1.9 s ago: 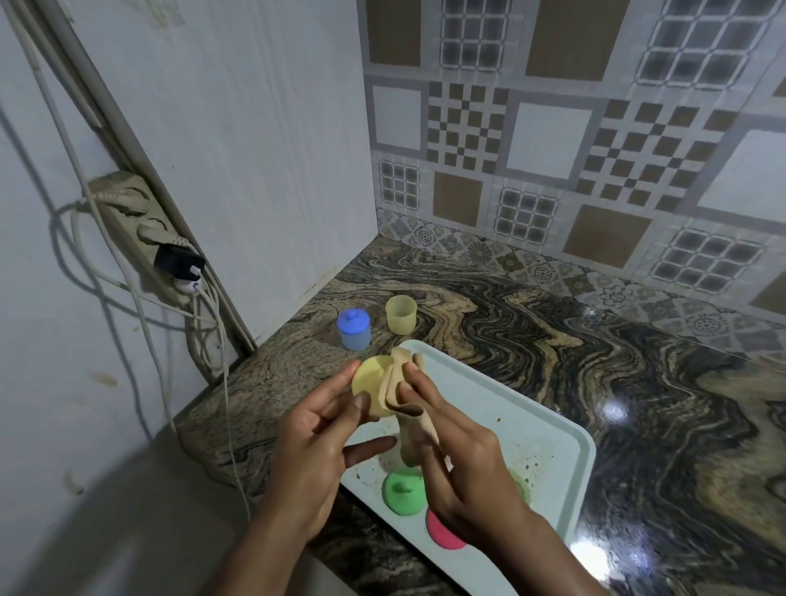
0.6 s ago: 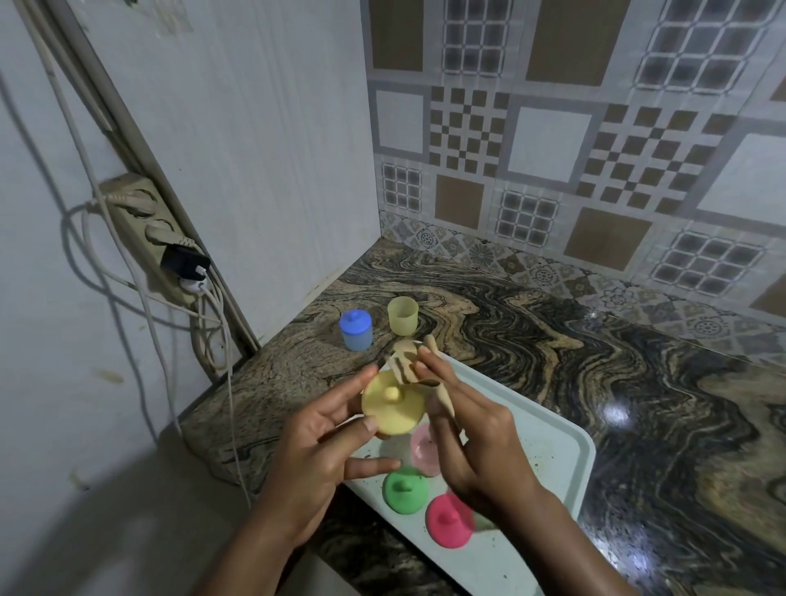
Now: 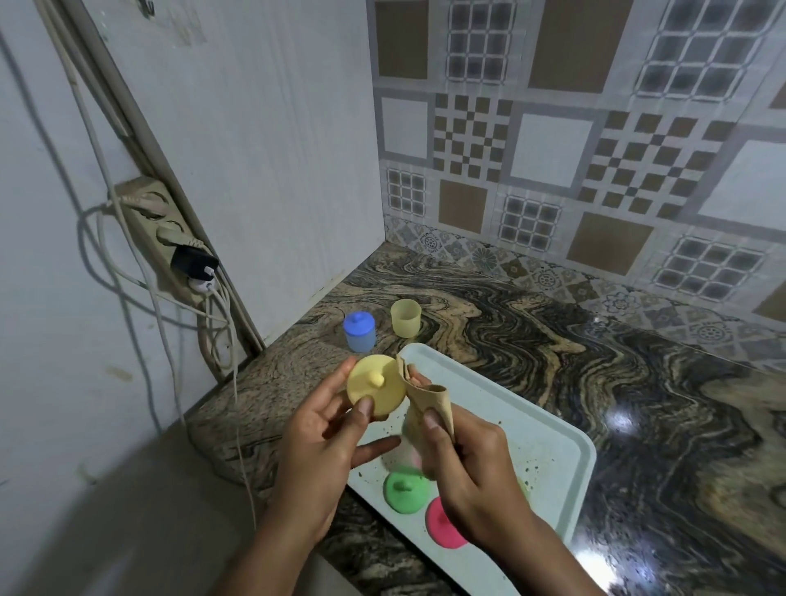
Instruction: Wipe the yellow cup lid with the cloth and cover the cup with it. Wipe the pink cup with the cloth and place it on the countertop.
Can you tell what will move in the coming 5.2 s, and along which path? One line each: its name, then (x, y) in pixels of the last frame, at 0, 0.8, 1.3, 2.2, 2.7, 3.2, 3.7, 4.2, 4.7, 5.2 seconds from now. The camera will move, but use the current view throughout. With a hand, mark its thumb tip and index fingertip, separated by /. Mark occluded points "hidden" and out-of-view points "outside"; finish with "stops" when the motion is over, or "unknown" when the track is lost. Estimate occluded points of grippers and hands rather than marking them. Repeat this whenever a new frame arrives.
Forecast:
yellow cup lid: (376, 385) (393, 409) (398, 417) (403, 296) (411, 308) (414, 310) (408, 307) stops
tan wiping cloth: (424, 406) (443, 385) (429, 431) (434, 290) (441, 285) (442, 287) (452, 288) (465, 404) (467, 410) (473, 402)
translucent pink cup: (409, 455) (409, 455) (409, 455) (409, 455) (409, 455) (409, 455) (409, 455) (409, 455) (434, 445) (436, 368)
left hand: (368, 404)/(358, 359) (367, 409)/(383, 374) (386, 421)/(401, 401) (403, 294)/(401, 288) (406, 300)/(406, 295) (403, 305)/(411, 295) (417, 280)/(421, 267) (425, 435)/(435, 417) (414, 449)/(430, 452) (441, 397)/(423, 332)
right hand: (431, 411)/(417, 437) (450, 383)/(431, 397) (442, 408)/(427, 448) (438, 287)/(437, 313) (442, 285)/(437, 305) (442, 293)/(440, 310) (455, 288)/(455, 318) (471, 412)/(458, 426) (472, 415)/(460, 432) (482, 374)/(468, 406)

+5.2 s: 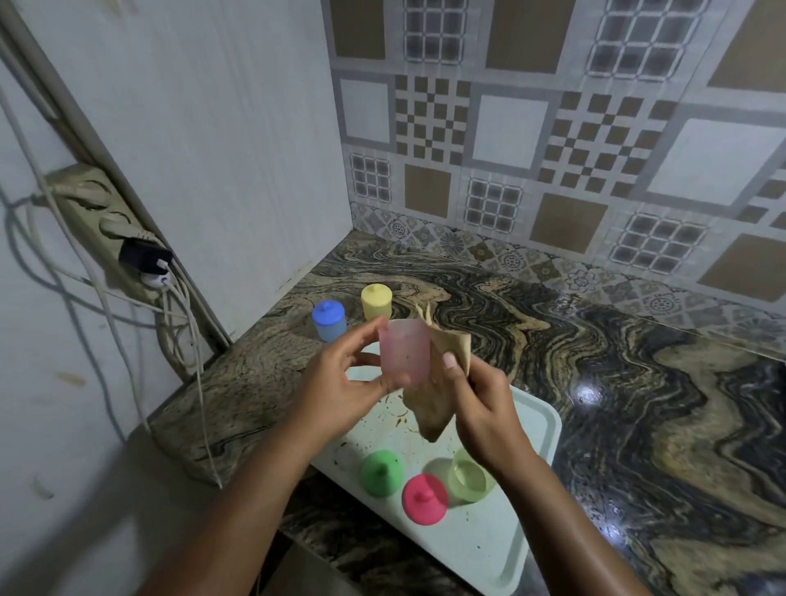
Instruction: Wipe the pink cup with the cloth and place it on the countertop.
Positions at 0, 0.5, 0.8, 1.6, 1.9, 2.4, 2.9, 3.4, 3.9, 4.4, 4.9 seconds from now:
tan wiping cloth: (440, 381) (440, 339) (396, 346) (463, 338) (374, 341) (385, 405) (440, 325) (361, 356) (429, 399) (367, 336) (379, 389)
translucent pink cup: (404, 351) (397, 353) (378, 365) (380, 362) (377, 378) (366, 348) (382, 363) (350, 327) (353, 337) (370, 369) (346, 345)
left hand: (408, 378)/(388, 315) (394, 391)/(375, 322) (393, 396)/(377, 322) (383, 409)/(361, 332) (395, 404)/(380, 337) (369, 399)/(341, 320) (381, 406)/(363, 333) (375, 395)/(350, 329) (363, 378)/(336, 306) (385, 391)/(369, 335) (358, 386)/(331, 328)
right hand: (447, 353)/(435, 385) (434, 354)/(418, 342) (412, 376)/(399, 323) (481, 331)/(465, 370) (398, 368)/(378, 323) (428, 419)/(393, 406) (451, 325)/(419, 335) (391, 389)/(365, 357) (457, 375)/(418, 375) (388, 354)/(372, 307) (410, 409)/(384, 392)

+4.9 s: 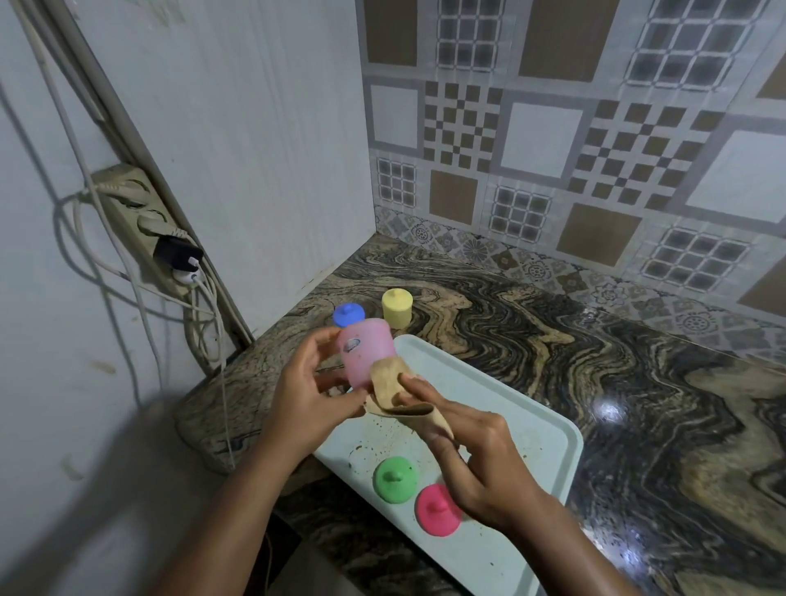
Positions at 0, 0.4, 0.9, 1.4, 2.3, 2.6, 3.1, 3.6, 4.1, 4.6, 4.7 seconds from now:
tan wiping cloth: (398, 397) (457, 358) (380, 366) (447, 398) (383, 361) (397, 407) (445, 333) (376, 354) (447, 382) (375, 322) (370, 327)
translucent pink cup: (366, 350) (395, 380) (381, 367) (366, 353) (363, 341) (360, 343) (385, 358) (359, 319) (355, 332) (373, 357) (367, 360)
left hand: (377, 393)/(353, 334) (396, 420)/(372, 338) (386, 404)/(363, 341) (372, 394)/(345, 318) (381, 392)/(356, 326) (375, 382)/(344, 321) (390, 400)/(364, 328) (374, 383)/(350, 317) (363, 378)/(330, 298) (388, 382)/(365, 316) (384, 379)/(364, 316)
right hand: (429, 420)/(403, 400) (471, 352)/(452, 383) (403, 403)/(385, 367) (478, 379)/(452, 413) (409, 396)/(390, 358) (428, 425)/(402, 402) (462, 334)/(432, 346) (402, 389)/(384, 355) (473, 387)/(436, 373) (398, 350)/(383, 302) (393, 360)/(377, 315)

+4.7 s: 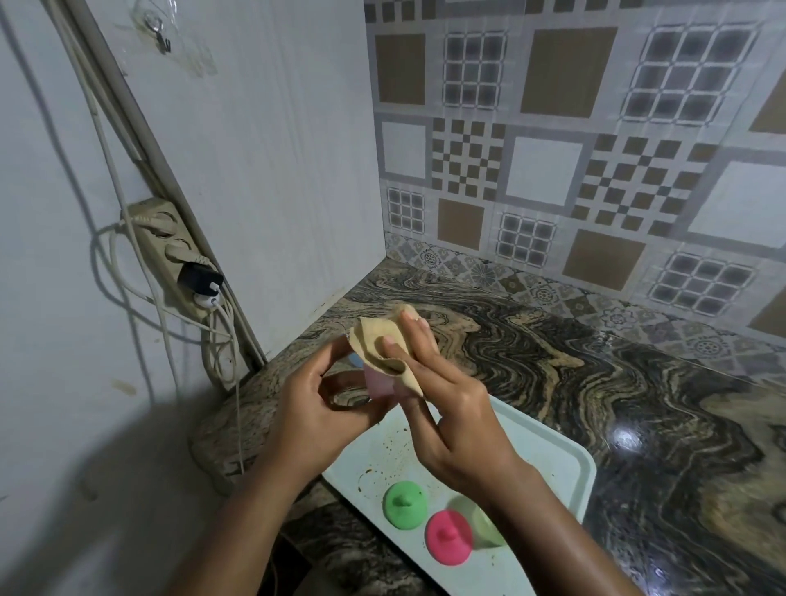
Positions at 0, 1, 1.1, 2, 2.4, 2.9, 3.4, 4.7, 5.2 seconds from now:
tan wiping cloth: (381, 349) (458, 357) (458, 329) (427, 428) (459, 368) (399, 351) (432, 428) (426, 429) (434, 326)
translucent pink cup: (378, 381) (387, 337) (395, 341) (382, 353) (387, 369) (382, 375) (379, 352) (372, 350) (393, 367)
left hand: (395, 400)/(375, 339) (385, 384)/(358, 312) (391, 387)/(368, 313) (387, 391)/(366, 317) (390, 411)/(370, 339) (393, 397)/(370, 333) (382, 393)/(359, 329) (380, 391)/(350, 323) (389, 406)/(371, 338)
right hand: (402, 380)/(387, 338) (481, 351)/(448, 333) (472, 332)/(442, 313) (455, 431)/(423, 426) (479, 360)/(452, 397) (423, 384)/(405, 354) (454, 425)/(421, 418) (444, 433)/(412, 414) (444, 351)/(420, 321)

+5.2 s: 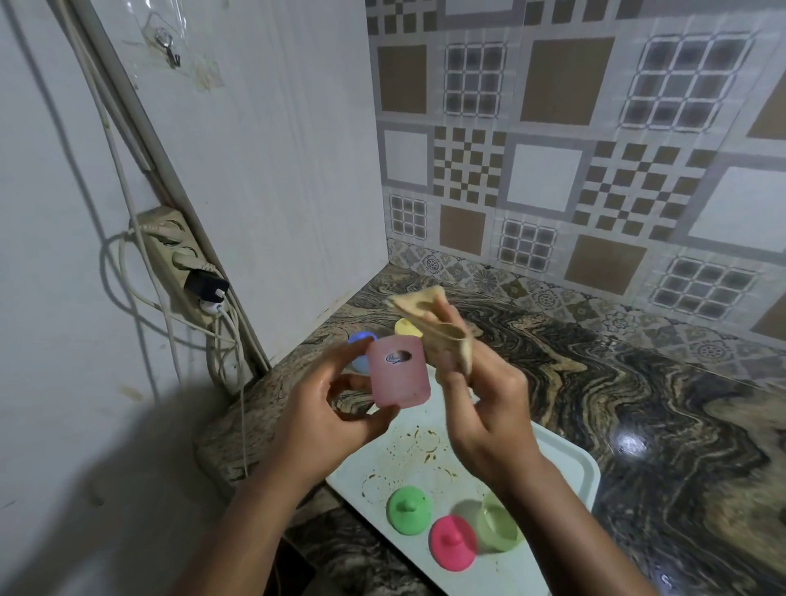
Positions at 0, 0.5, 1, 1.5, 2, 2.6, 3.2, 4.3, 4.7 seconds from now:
tan wiping cloth: (438, 331) (382, 380) (439, 435) (388, 347) (395, 404) (455, 350) (399, 428) (408, 392) (458, 422)
translucent pink cup: (398, 371) (376, 342) (374, 358) (386, 376) (385, 358) (402, 374) (380, 355) (389, 349) (384, 354)
left hand: (394, 411)/(376, 343) (386, 409)/(361, 339) (375, 403)/(352, 329) (394, 403)/(377, 343) (390, 415)/(369, 342) (401, 412)/(379, 339) (382, 400)/(356, 335) (394, 407)/(378, 336) (389, 395)/(366, 325)
right hand: (447, 355)/(424, 326) (414, 416)/(388, 389) (460, 432)/(428, 419) (407, 373)/(392, 329) (430, 436)/(407, 407) (463, 353)/(444, 369) (434, 444)/(408, 420) (439, 417)/(419, 387) (487, 412)/(454, 436)

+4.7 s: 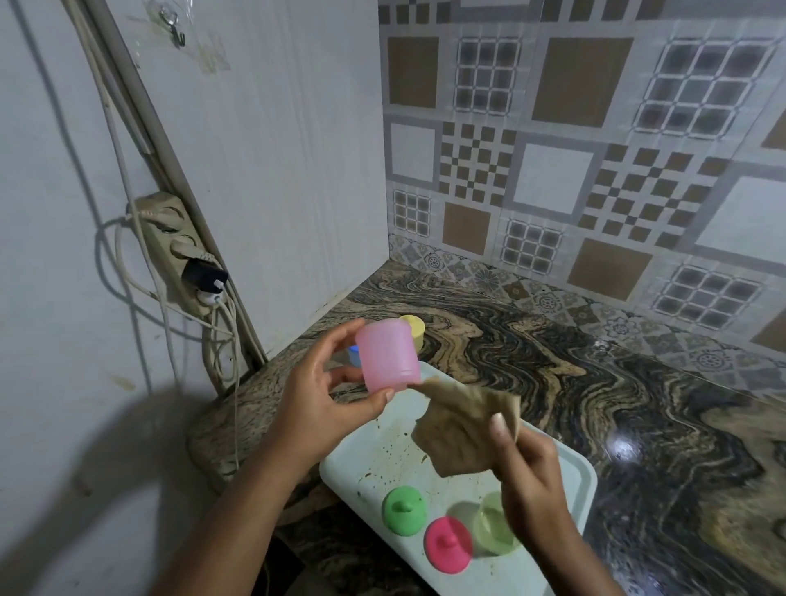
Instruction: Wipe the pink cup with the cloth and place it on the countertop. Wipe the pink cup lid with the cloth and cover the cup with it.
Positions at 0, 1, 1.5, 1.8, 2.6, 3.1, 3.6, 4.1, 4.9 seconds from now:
tan wiping cloth: (462, 426) (409, 411) (458, 418) (457, 425) (473, 346) (470, 333) (479, 327) (499, 492) (533, 523)
translucent pink cup: (387, 354) (390, 334) (419, 360) (421, 373) (447, 330) (449, 338) stops
pink cup lid: (448, 543) (448, 543) (448, 543) (448, 543) (448, 543) (448, 543) (448, 543) (448, 543) (446, 480)
left hand: (391, 396)/(370, 324) (395, 377)/(368, 304) (417, 385)/(408, 327) (396, 366)/(402, 359) (445, 338)/(446, 338) (447, 337)/(450, 342) (457, 335)/(456, 325) (445, 481)/(451, 462) (442, 486)/(442, 472)
right hand: (491, 417)/(458, 441) (436, 434)/(411, 425) (481, 401)/(445, 404) (474, 400)/(448, 420) (481, 331)/(476, 356) (473, 332)/(473, 352) (486, 327)/(481, 346) (510, 470)/(484, 494) (562, 501)/(509, 499)

